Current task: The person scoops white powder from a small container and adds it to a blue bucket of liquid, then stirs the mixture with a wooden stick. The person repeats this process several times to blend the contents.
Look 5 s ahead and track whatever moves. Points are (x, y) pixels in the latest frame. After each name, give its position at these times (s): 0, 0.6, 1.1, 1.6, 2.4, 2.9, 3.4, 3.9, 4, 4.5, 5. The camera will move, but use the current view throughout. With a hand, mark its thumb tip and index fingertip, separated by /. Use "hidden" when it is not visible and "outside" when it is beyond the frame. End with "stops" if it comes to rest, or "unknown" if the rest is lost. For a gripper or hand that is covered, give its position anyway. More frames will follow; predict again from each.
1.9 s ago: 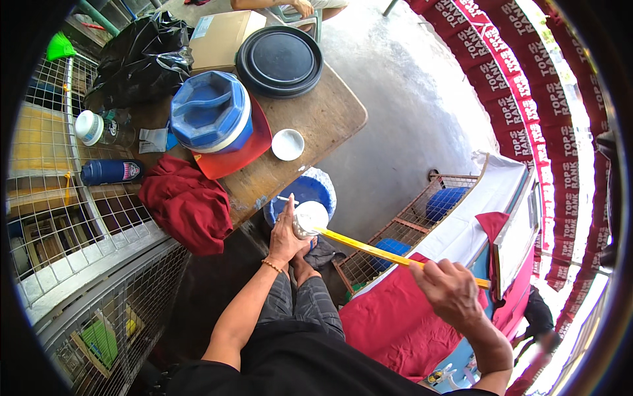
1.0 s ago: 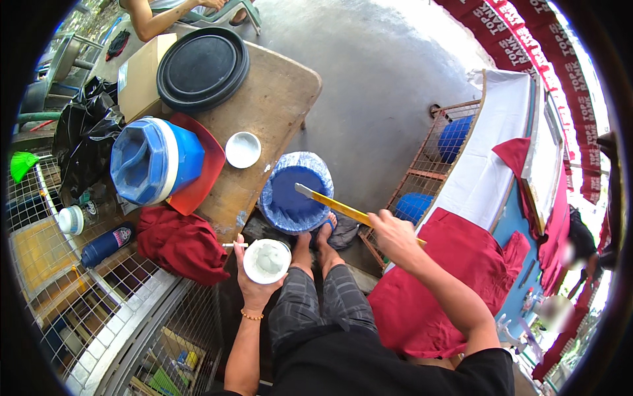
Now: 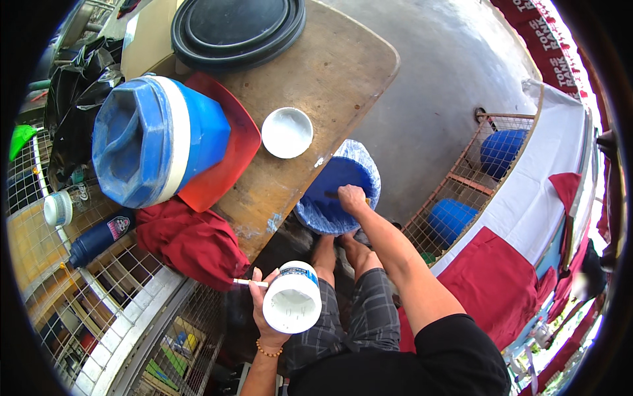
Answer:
white plastic jar: (293, 298) (297, 288) (325, 257) (348, 247) (353, 239) (336, 246) (286, 268) (260, 275) (259, 279) (253, 285) (278, 277)
yellow wooden ruler stick: (341, 196) (366, 198) (445, 229) (488, 267) (511, 327) (510, 304) (372, 195) (352, 185) (350, 180) (344, 185) (408, 200)
cigarette: (251, 283) (260, 270) (291, 237) (317, 221) (309, 217) (292, 226) (238, 250) (208, 263) (206, 264) (203, 270) (234, 257)
left hand: (285, 300)/(248, 274) (319, 303)/(257, 266) (332, 272)/(294, 235) (351, 260)/(320, 221) (361, 255)/(310, 219) (348, 261)/(290, 227) (315, 278)/(233, 249) (274, 286)/(195, 256) (281, 292)/(196, 260) (287, 299)/(197, 270) (300, 287)/(231, 255)
right hand: (344, 197)/(343, 197) (391, 204)/(382, 199) (505, 248)/(499, 235) (560, 280)/(557, 272) (544, 347)/(545, 337) (575, 340)/(579, 335) (381, 202)/(384, 202) (341, 191)/(345, 194) (338, 186)/(341, 188) (345, 184)/(350, 185) (445, 202)/(435, 194)

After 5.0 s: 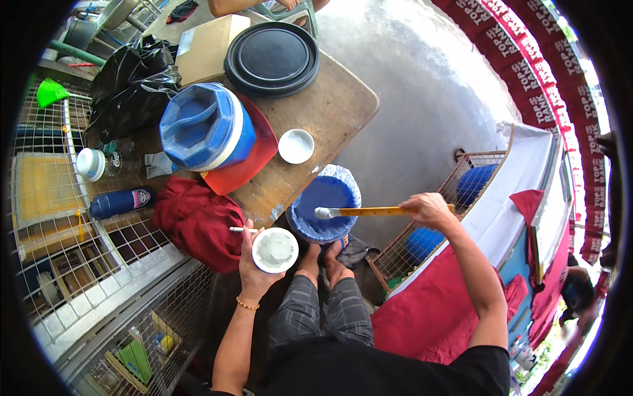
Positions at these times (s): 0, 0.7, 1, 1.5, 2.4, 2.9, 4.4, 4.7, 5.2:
white plastic jar: (275, 250) (326, 235) (333, 235) (329, 223) (286, 236) (259, 263) (305, 237) (327, 232) (345, 236)
yellow wooden ruler stick: (381, 211) (454, 239) (455, 246) (444, 272) (381, 215) (338, 206) (437, 229) (463, 246) (464, 260)
cigarette: (243, 230) (300, 210) (305, 207) (294, 202) (253, 217) (220, 246) (277, 215) (301, 207) (318, 205)
left hand: (290, 265)/(243, 226) (327, 252)/(303, 208) (332, 252)/(308, 206) (336, 243)/(296, 199) (303, 252)/(252, 216) (284, 280)/(215, 244) (309, 254)/(278, 212) (326, 250)/(304, 204) (343, 255)/(321, 203)
right hand: (411, 213)/(403, 207) (525, 250)/(519, 239) (511, 249)/(495, 242) (478, 292)/(467, 275) (405, 227)/(400, 219) (331, 211)/(332, 212) (489, 243)/(484, 232) (535, 264)/(532, 252) (510, 266)/(496, 260)

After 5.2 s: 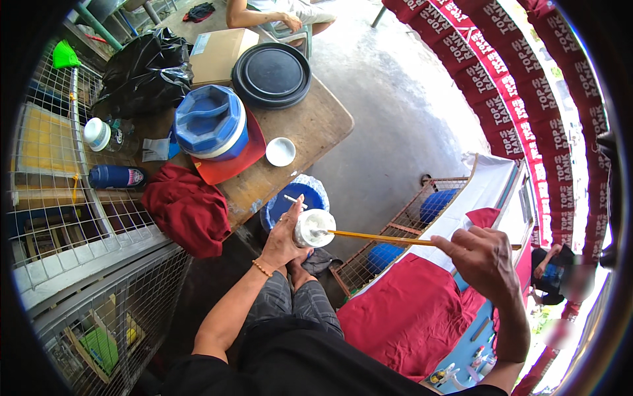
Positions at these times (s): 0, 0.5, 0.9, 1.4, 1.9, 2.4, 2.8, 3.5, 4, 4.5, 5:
white plastic jar: (315, 229) (312, 216) (306, 210) (266, 216) (247, 206) (242, 202) (241, 201) (241, 198) (263, 205) (296, 211) (302, 204)
yellow wooden ruler stick: (410, 241) (410, 255) (424, 256) (377, 233) (307, 215) (309, 220) (299, 218) (318, 221) (377, 235) (401, 228) (401, 233)
cigarette: (295, 201) (287, 193) (280, 188) (240, 198) (220, 189) (215, 187) (213, 186) (213, 183) (237, 184) (270, 186) (273, 183)
left hand: (311, 247)/(298, 198) (316, 236)/(290, 189) (311, 231)/(283, 185) (280, 235)/(239, 195) (266, 220)/(218, 186) (261, 218)/(214, 185) (260, 217)/(213, 184) (261, 210)/(209, 182) (276, 220)/(238, 181) (300, 228)/(272, 182) (308, 223)/(274, 178)
right hand: (451, 247)/(437, 241) (444, 282)/(434, 268) (481, 292)/(476, 275) (410, 248)/(403, 238) (309, 219)/(311, 220) (301, 221)/(300, 223) (300, 217)/(300, 219) (336, 225)/(330, 223) (424, 247)/(418, 238) (469, 243)/(461, 230) (435, 253)/(419, 237)

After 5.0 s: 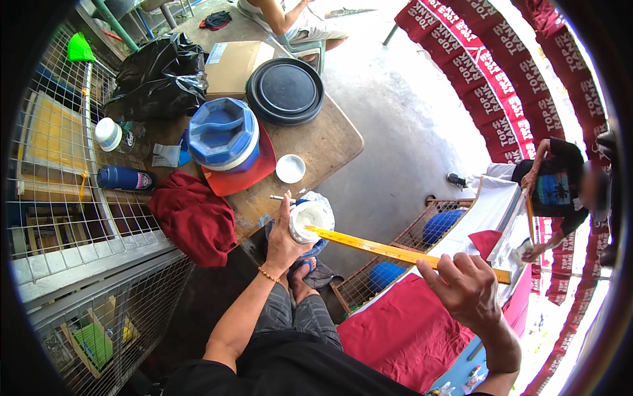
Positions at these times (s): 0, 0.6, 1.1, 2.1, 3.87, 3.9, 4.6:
white plastic jar: (310, 222) (295, 216) (248, 240) (239, 257) (246, 258) (247, 258) (277, 248)
yellow wooden ruler stick: (405, 255) (416, 255) (320, 226) (308, 220) (306, 229) (307, 229) (383, 248)
cigarette: (282, 199) (267, 194) (218, 218) (208, 237) (219, 235) (220, 235) (254, 224)
left hand: (314, 240)/(284, 195) (306, 234)/(268, 190) (270, 256)/(217, 215) (261, 273)/(204, 235) (263, 275)/(218, 231) (264, 275)/(219, 231) (281, 264)/(257, 221)
right hand: (437, 276)/(423, 261) (488, 290)/(485, 277) (320, 230)/(323, 229) (302, 223)/(306, 224) (311, 231)/(311, 233) (313, 230)/(313, 232) (425, 260)/(419, 251)

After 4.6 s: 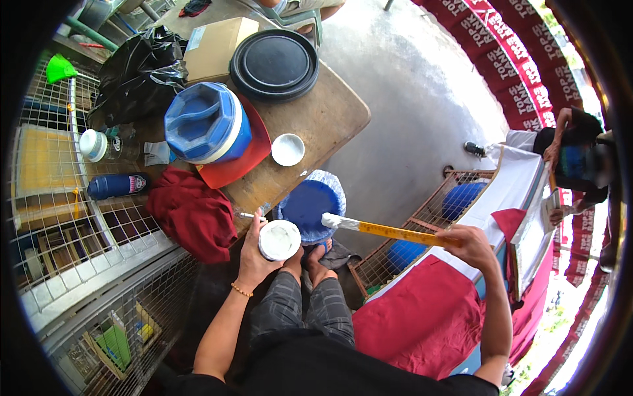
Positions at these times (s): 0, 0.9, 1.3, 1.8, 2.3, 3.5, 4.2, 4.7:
white plastic jar: (279, 241) (325, 236) (318, 223) (305, 220) (245, 252) (225, 268) (266, 252) (302, 237)
yellow wooden ruler stick: (398, 233) (434, 265) (427, 280) (447, 291) (351, 223) (315, 219) (359, 225) (433, 260)
cigarette: (251, 216) (301, 204) (286, 197) (273, 196) (213, 230) (191, 252) (239, 231) (280, 211)
left hand: (286, 256)/(254, 213) (322, 253)/(303, 203) (326, 243)/(287, 194) (314, 239)/(274, 194) (269, 264)/(211, 228) (248, 282)/(189, 248) (276, 269)/(240, 228) (303, 253)/(282, 207)
right hand: (445, 247)/(438, 236) (486, 277)/(475, 265) (464, 309)/(454, 292) (504, 326)/(500, 315) (366, 232)/(366, 228) (322, 222)/(322, 223) (384, 242)/(381, 234) (485, 287)/(481, 273)

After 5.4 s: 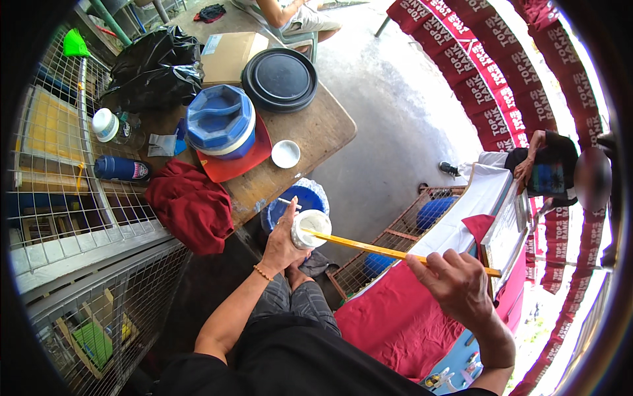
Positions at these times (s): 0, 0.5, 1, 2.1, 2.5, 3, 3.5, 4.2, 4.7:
white plastic jar: (312, 229) (302, 219) (279, 224) (228, 258) (236, 258) (257, 249) (286, 237) (307, 230) (302, 224)
yellow wooden ruler stick: (401, 254) (416, 266) (408, 241) (296, 226) (298, 225) (330, 229) (402, 248) (391, 254) (414, 265)
cigarette: (289, 203) (276, 196) (253, 203) (197, 240) (208, 237) (234, 228) (268, 215) (283, 206) (277, 202)
left hand: (312, 248)/(291, 199) (307, 239)/(278, 192) (288, 243)/(253, 200) (247, 270)/(194, 237) (256, 275)/(206, 233) (267, 267)/(236, 223) (287, 252)/(271, 211) (308, 249)/(285, 202) (307, 242)/(278, 198)
right hand: (429, 272)/(412, 259) (457, 293)/(446, 279) (451, 259)/(441, 246) (298, 227)/(298, 227) (302, 228)/(302, 230) (351, 244)/(347, 237) (446, 267)/(440, 254) (419, 275)/(405, 260) (459, 289)/(449, 277)

